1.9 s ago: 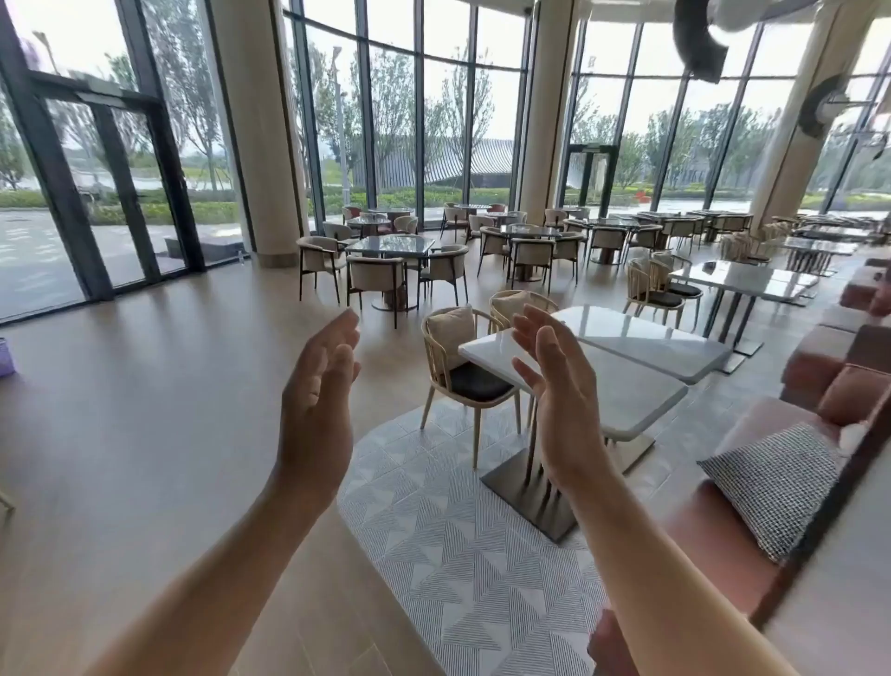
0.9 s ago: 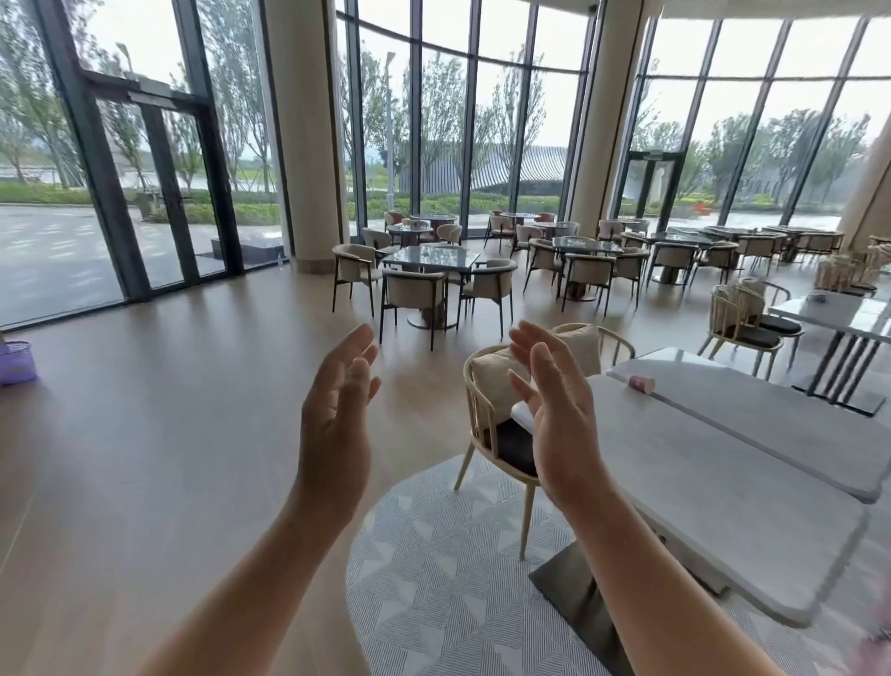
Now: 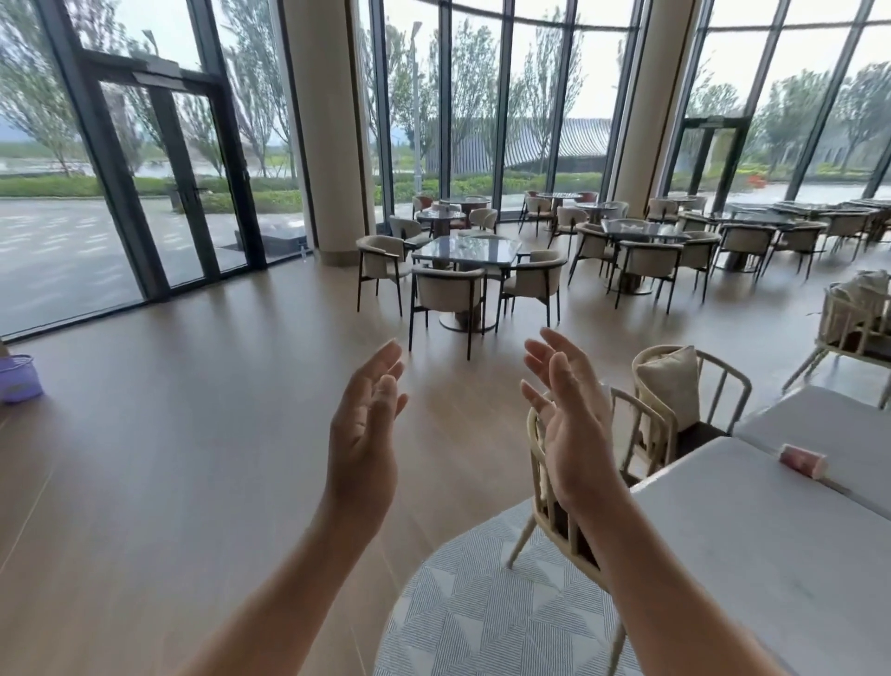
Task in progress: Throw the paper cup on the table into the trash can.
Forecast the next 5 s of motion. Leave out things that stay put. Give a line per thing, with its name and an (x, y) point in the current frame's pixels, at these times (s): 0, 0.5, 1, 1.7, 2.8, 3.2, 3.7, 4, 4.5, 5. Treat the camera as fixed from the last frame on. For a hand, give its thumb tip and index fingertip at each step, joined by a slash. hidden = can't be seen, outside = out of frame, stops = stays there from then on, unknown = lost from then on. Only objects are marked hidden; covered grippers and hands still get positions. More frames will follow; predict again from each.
red paper cup: (802, 461) (802, 461) (802, 461) (802, 461) (802, 461) (802, 461) (800, 461) (757, 428) (708, 359) (605, 311)
left hand: (385, 379)/(396, 345) (430, 274)/(432, 261) (458, 248)/(464, 241) (633, 269)/(648, 268) (721, 354)/(734, 349) (727, 368)/(736, 367) (716, 367)/(722, 369) (702, 354)/(709, 357) (676, 331)/(687, 332) (569, 304)/(572, 303)
right hand: (552, 356)/(535, 329) (517, 262)/(511, 253) (518, 244)/(518, 238) (691, 280)/(701, 281) (777, 381)/(789, 384) (768, 430)/(786, 429) (794, 460)/(798, 455) (746, 426)/(770, 427) (706, 347)/(709, 355) (603, 303)/(600, 307)

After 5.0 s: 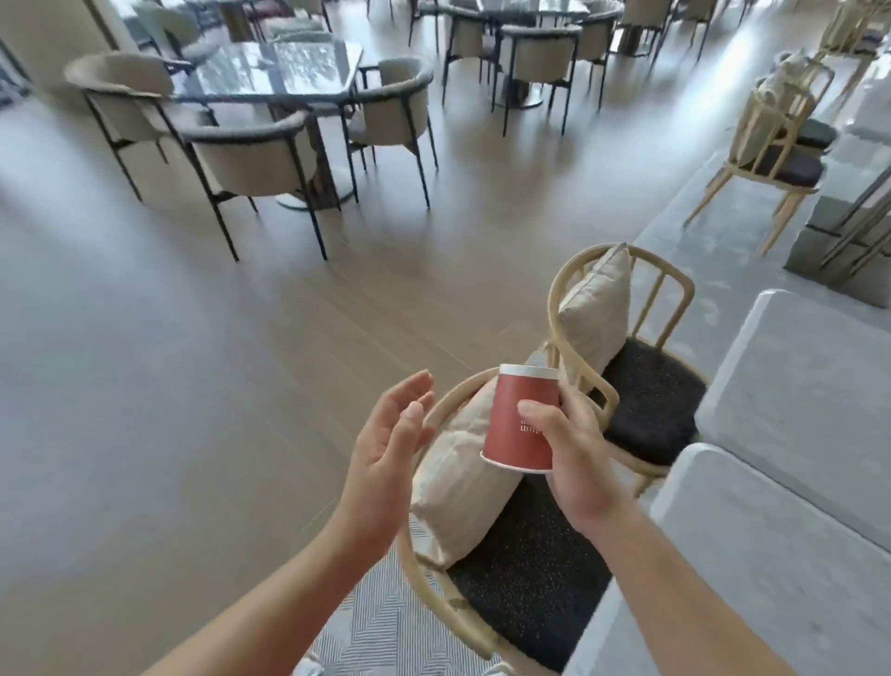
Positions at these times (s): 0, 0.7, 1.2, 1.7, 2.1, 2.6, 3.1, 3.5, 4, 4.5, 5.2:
red paper cup: (522, 418) outside outside outside outside outside outside outside outside outside outside
left hand: (416, 406)/(429, 375) outside outside outside outside outside outside outside outside outside outside
right hand: (516, 408)/(507, 392) outside outside outside outside outside outside outside outside outside outside

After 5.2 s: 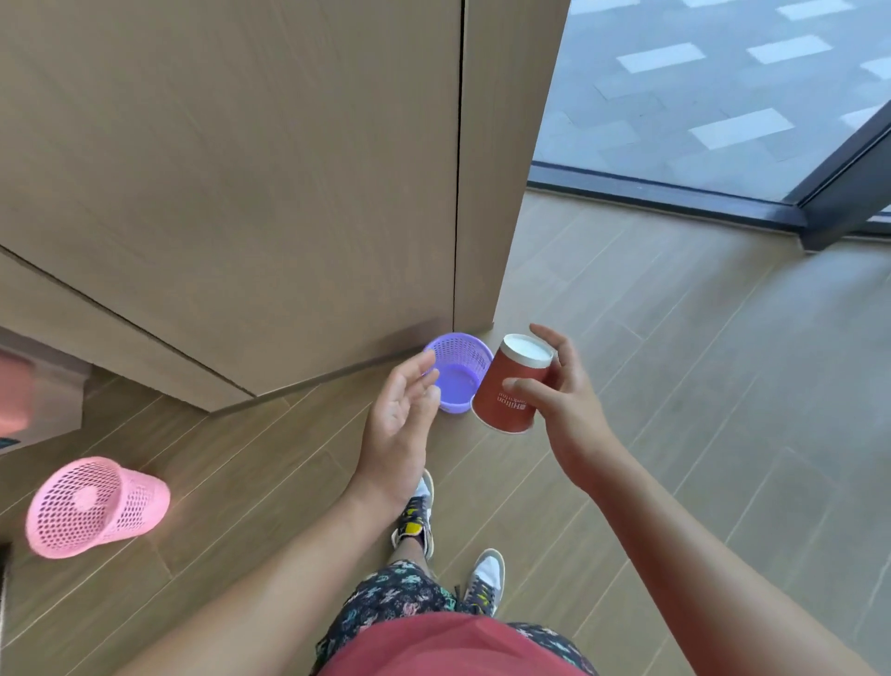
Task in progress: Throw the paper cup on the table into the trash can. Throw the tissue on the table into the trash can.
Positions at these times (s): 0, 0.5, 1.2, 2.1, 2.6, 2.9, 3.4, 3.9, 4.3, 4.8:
red paper cup: (512, 383) (490, 399) (477, 394) (455, 380) (455, 380) (455, 380) hidden hidden hidden hidden
left hand: (439, 384)/(437, 354) (425, 314)/(430, 303) (416, 325)/(419, 309) (408, 285)/(414, 274) (546, 280)/(559, 271) (739, 413)/(758, 405) outside unknown
right hand: (506, 388)/(523, 333) (463, 345)/(483, 316) (449, 345)/(472, 325) (500, 349)/(515, 340) (646, 330)/(647, 330) (880, 548)/(856, 529) unknown

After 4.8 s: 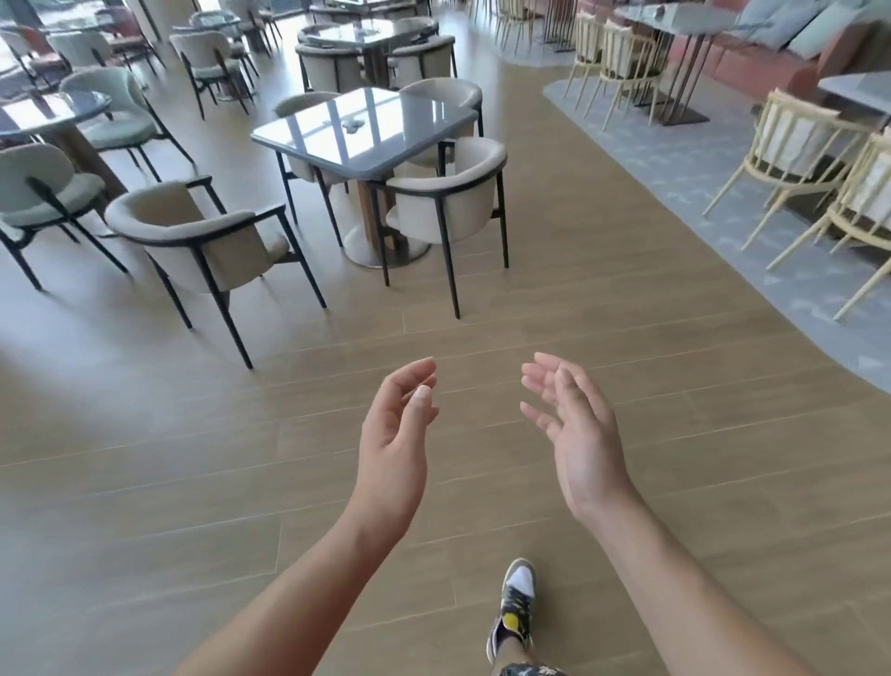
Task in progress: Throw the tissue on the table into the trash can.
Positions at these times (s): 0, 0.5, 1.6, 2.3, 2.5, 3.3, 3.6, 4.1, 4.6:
crumpled white tissue: (352, 124) (352, 124) (352, 124) (352, 124) (352, 124) (352, 124) (353, 123) (359, 134) (379, 115)
left hand: (423, 388)/(435, 365) (454, 214)/(459, 208) (318, 100)/(322, 100) (319, 72)/(322, 71) (319, 64)/(323, 66) (338, 96)/(339, 92) (348, 116)/(351, 112) (353, 128)/(355, 129) (370, 99)/(367, 99)
right hand: (560, 372)/(533, 358) (546, 188)/(526, 194) (361, 82)/(355, 89) (352, 59)/(349, 65) (350, 54)/(348, 59) (354, 51)/(355, 56) (365, 65)/(368, 70) (378, 80)/(383, 86) (380, 70)/(384, 76)

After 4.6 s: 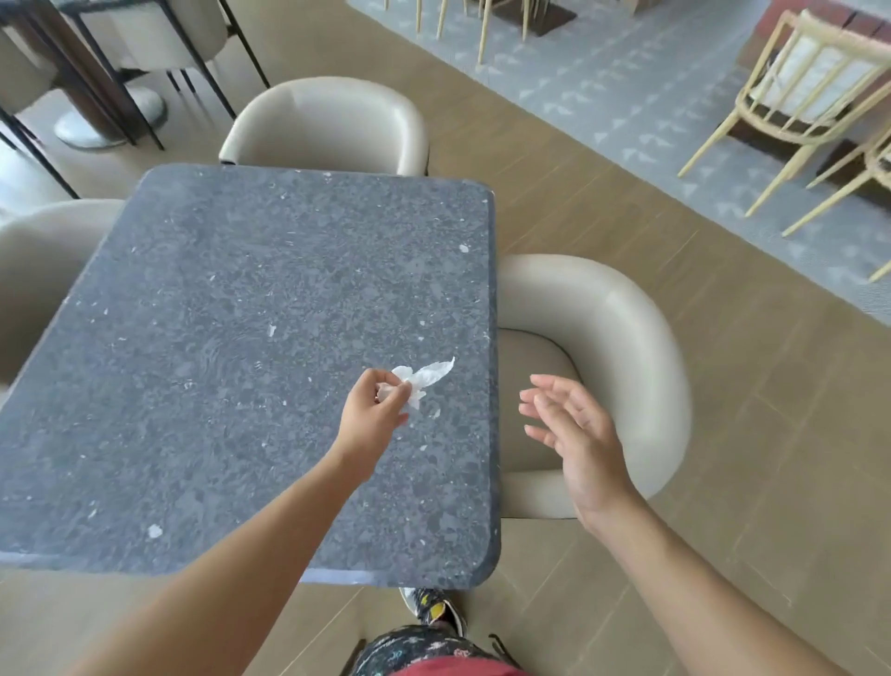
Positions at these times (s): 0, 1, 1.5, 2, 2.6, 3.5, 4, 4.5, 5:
crumpled white tissue: (414, 382) outside outside hidden hidden hidden hidden hidden hidden
left hand: (406, 386)/(401, 392) outside unknown
right hand: (538, 399)/(527, 384) outside unknown

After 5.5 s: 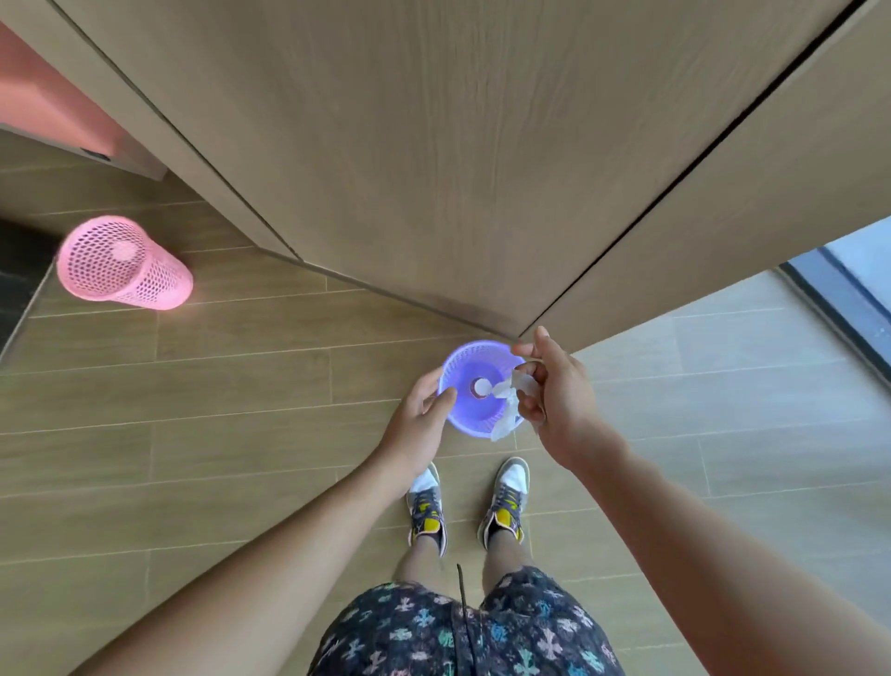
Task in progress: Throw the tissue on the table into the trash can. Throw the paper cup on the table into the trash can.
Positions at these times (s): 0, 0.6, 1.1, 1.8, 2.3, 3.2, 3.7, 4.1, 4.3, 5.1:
crumpled white tissue: (510, 401) (481, 393) (474, 406) (474, 406) (474, 406) hidden hidden hidden hidden hidden
left hand: (451, 392)/(451, 369) (440, 405)/(441, 395) (450, 386)/(450, 376) (434, 383)/(433, 366) (352, 403)/(349, 380) outside unknown
right hand: (537, 333)/(516, 356) (496, 363)/(487, 377) (508, 369)/(500, 377) (547, 375)/(536, 385) (492, 369)/(483, 381) outside unknown

